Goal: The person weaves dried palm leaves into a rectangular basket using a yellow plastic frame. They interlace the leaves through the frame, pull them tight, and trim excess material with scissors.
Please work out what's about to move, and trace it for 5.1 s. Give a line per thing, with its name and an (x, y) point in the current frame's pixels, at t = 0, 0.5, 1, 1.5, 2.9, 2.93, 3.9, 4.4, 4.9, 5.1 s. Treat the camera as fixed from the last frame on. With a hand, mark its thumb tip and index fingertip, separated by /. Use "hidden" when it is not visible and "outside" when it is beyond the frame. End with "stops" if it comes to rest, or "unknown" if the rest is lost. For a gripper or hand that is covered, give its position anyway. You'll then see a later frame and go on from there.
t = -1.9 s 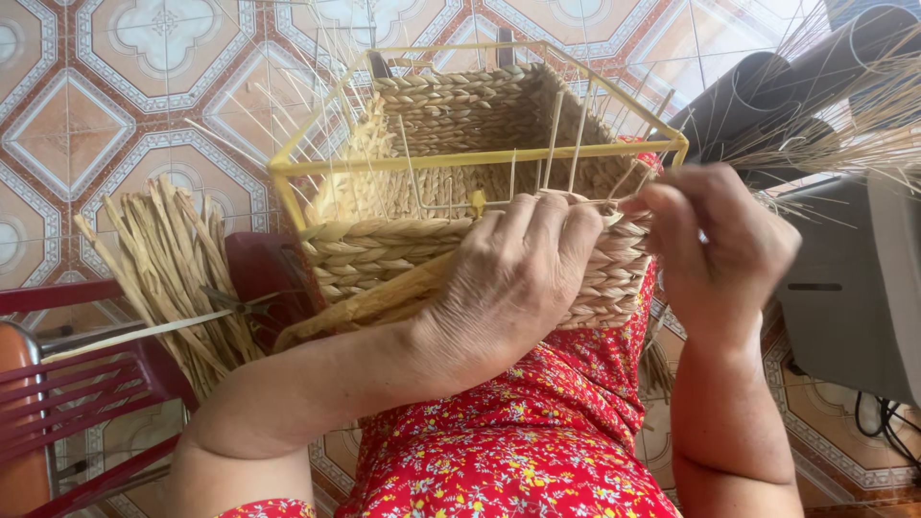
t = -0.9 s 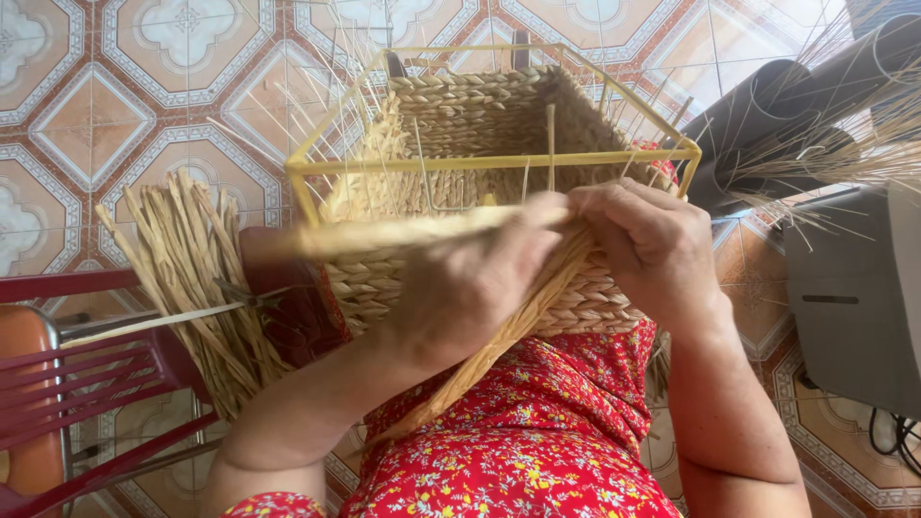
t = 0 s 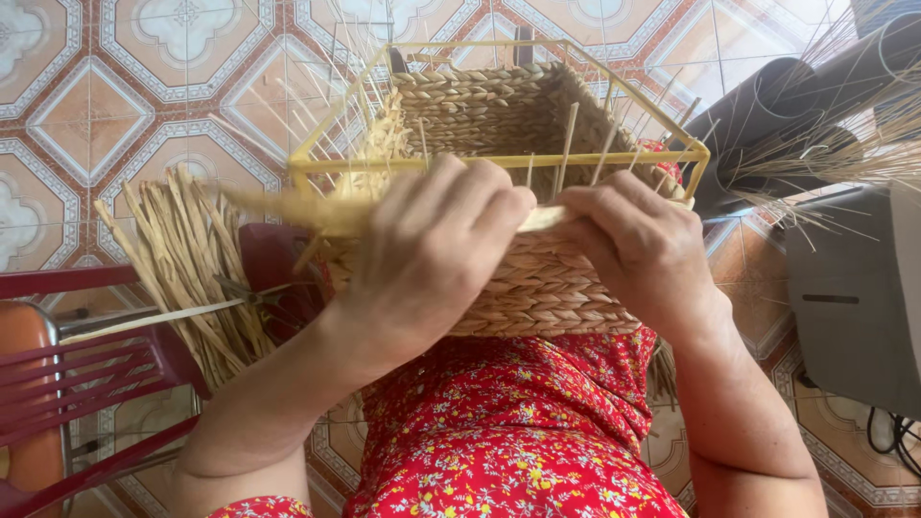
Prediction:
long tapered dried leaf strand: (374, 213) (550, 76) (365, 278) (521, 276) hidden hidden hidden hidden hidden (378, 324)
short blunt dried leaf strand: (391, 228) (370, 229) (361, 261) (352, 294) (717, 167) (717, 170) (409, 242) (337, 270) hidden hidden
left hand: (535, 219)/(518, 203) (562, 179)/(563, 166) (579, 281)/(590, 262) (508, 240)/(503, 212) (553, 217)/(551, 204) (554, 218)/(551, 209) (512, 250)/(518, 199) (505, 223)/(490, 225) (511, 217)/(492, 235) (456, 184)/(475, 223)
right hand: (562, 225)/(568, 201) (600, 197)/(614, 185) (594, 194)/(594, 192) (582, 207)/(595, 205) (586, 201)/(586, 199) (585, 199)/(586, 200) (583, 217)/(595, 196) (541, 218)/(535, 203) (548, 216)/(542, 207) (554, 211)/(569, 192)

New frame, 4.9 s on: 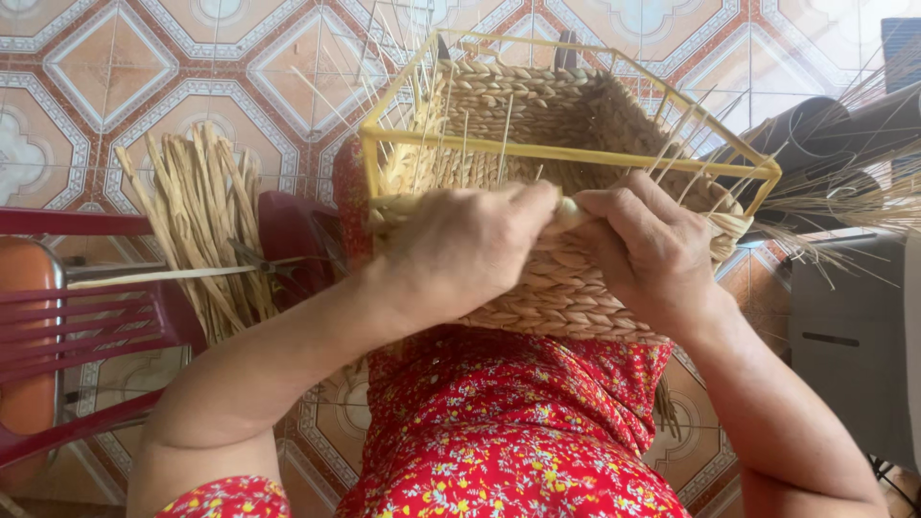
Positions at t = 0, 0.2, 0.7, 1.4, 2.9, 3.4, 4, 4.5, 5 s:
woven basket with yellow frame: (544, 194) (550, 195) (547, 194) (557, 186) (558, 178) stops
long tapered dried leaf strand: hidden (408, 304) (426, 173) (463, 318) (566, 314) (631, 190) (600, 221) (629, 200) (622, 192)
left hand: (558, 210)/(533, 226) (520, 168)/(529, 210) (560, 289)/(560, 269) (573, 235)/(587, 206) (599, 263)/(603, 234) (584, 246)/(583, 216) (542, 228)/(557, 201) (543, 230)/(555, 207) (559, 227)/(547, 205)
right hand: (590, 214)/(589, 203) (597, 209)/(617, 191) (587, 222)/(582, 206) (620, 232)/(606, 214) (592, 197)/(557, 191) (606, 184)/(573, 175) (631, 207)/(604, 214) (604, 174)/(588, 171) (591, 199)/(566, 192)

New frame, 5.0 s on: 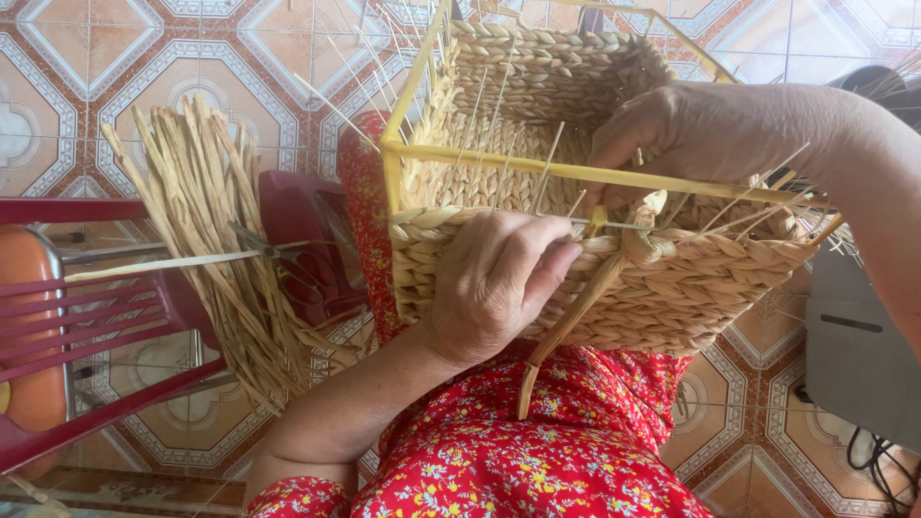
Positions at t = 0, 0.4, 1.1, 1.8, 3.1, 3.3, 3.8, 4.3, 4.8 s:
long tapered dried leaf strand: (648, 209) (518, 280) (560, 364) (391, 340) (413, 256) (393, 247) (364, 278) hidden hidden
short blunt dried leaf strand: (566, 322) (566, 322) (566, 322) (576, 353) (560, 384) (562, 358) (564, 295) (567, 231) (580, 219)
left hand: (575, 248)/(563, 228) (473, 308)/(456, 308) (569, 293)/(565, 225) (455, 325)/(463, 317) (584, 369)/(562, 276) (576, 257)/(573, 215) (553, 229)/(539, 239) (509, 212)/(538, 196) (574, 248)/(572, 248)

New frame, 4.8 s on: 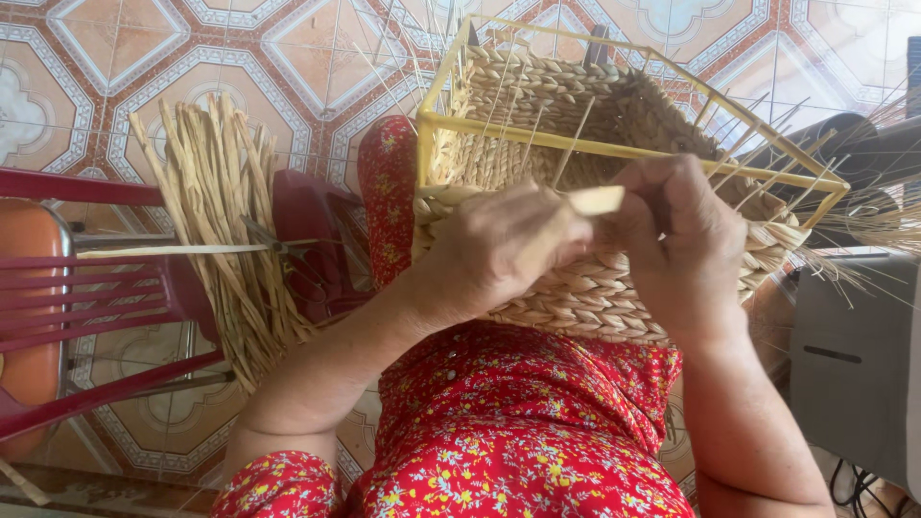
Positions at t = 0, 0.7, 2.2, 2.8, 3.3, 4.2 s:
long tapered dried leaf strand: hidden (534, 247) (381, 186) (504, 320) (332, 147) (290, 247)
short blunt dried leaf strand: (593, 201) (529, 215) hidden hidden (510, 245) (508, 164)
left hand: (582, 237)/(581, 236) (504, 227)/(502, 195) (489, 161)/(510, 180) (546, 269)/(546, 245) (479, 218)/(456, 192) (513, 225)/(487, 189)
right hand: (625, 194)/(627, 188) (588, 201)/(600, 194) (567, 195)/(583, 188) (562, 189)/(563, 182) (552, 194)/(562, 192) (526, 183)/(535, 177)

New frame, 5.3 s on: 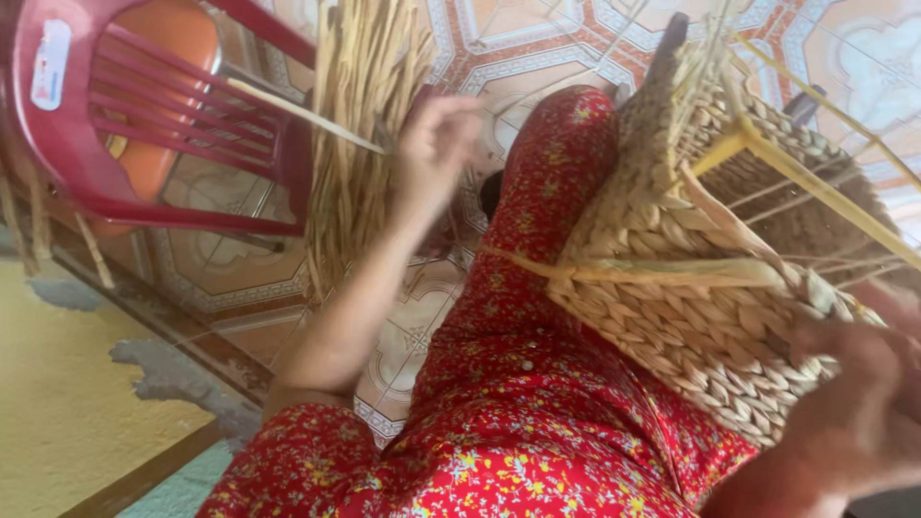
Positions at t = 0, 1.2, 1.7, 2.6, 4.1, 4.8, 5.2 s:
woven basket with yellow frame: (748, 252) (839, 271) (850, 274) (872, 286) (843, 282) stops
long tapered dried leaf strand: (648, 270) (648, 270) (648, 270) (648, 270) (582, 101) (514, 199) (629, 189)
short blunt dried leaf strand: (727, 219) (727, 219) (727, 219) hidden hidden hidden (671, 227)
long tan dried leaf strand: hidden (279, 149) (611, 243) (557, 195) (435, 252) (507, 345) (583, 288)
left hand: (465, 123)/(471, 114) outside (586, 256)/(608, 226) (757, 264)/(789, 246) (742, 280)/(734, 244) (711, 246)/(734, 215) (633, 187)/(627, 172)
right hand: (842, 341)/(843, 331) (881, 370)/(898, 352) (790, 350)/(808, 356) (768, 289)/(795, 300) (748, 225)/(770, 219) (746, 220)/(751, 203) (748, 209)/(771, 213)

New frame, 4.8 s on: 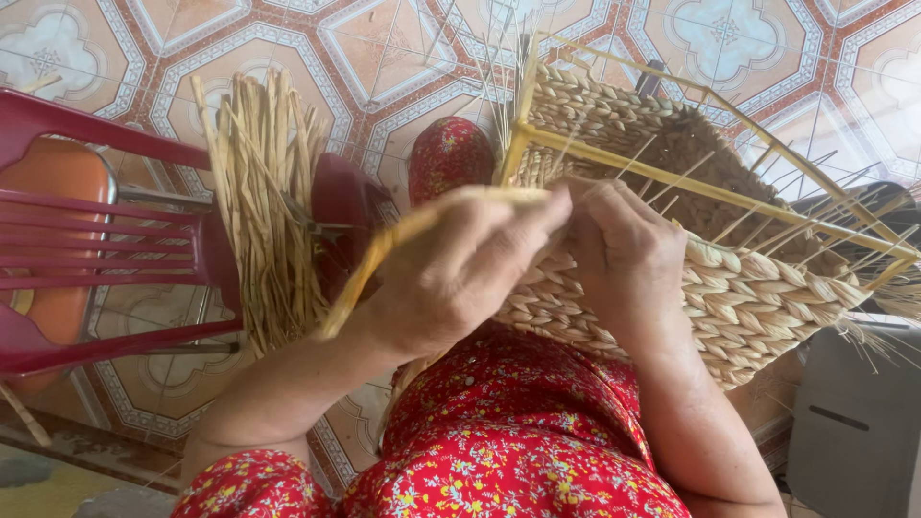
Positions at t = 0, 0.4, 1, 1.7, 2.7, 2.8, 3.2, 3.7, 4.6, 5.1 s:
woven basket with yellow frame: (662, 223) (663, 222) (652, 230) (664, 225) (661, 222) (661, 222) (666, 226) (663, 224) (640, 218) (640, 218)
long tapered dried leaf strand: (396, 237) (496, 198) (360, 168) hidden (340, 240) (354, 215) (408, 112) (360, 224) (431, 228) (431, 228)
long tan dried leaf strand: (410, 374) (468, 299) (208, 267) (314, 149) (303, 175) (318, 176) (242, 198) (524, 61) (332, 152) (408, 133)
left hand: (546, 231)/(544, 202) (477, 199)/(462, 189) (526, 199)/(514, 198) (538, 191)/(535, 196) (525, 215)/(521, 196) (509, 203)/(504, 187) (528, 260)/(493, 226) (494, 177)/(511, 171) (372, 156)/(357, 171) (246, 207)/(237, 192)
right hand: (574, 199)/(569, 185) (574, 189)/(590, 188) (524, 235)/(538, 203) (581, 188)/(594, 174) (574, 177)/(587, 162) (558, 202)/(570, 178) (532, 177)/(538, 172) (551, 182)/(541, 153) (824, 304)/(812, 300) (851, 360)/(833, 349)

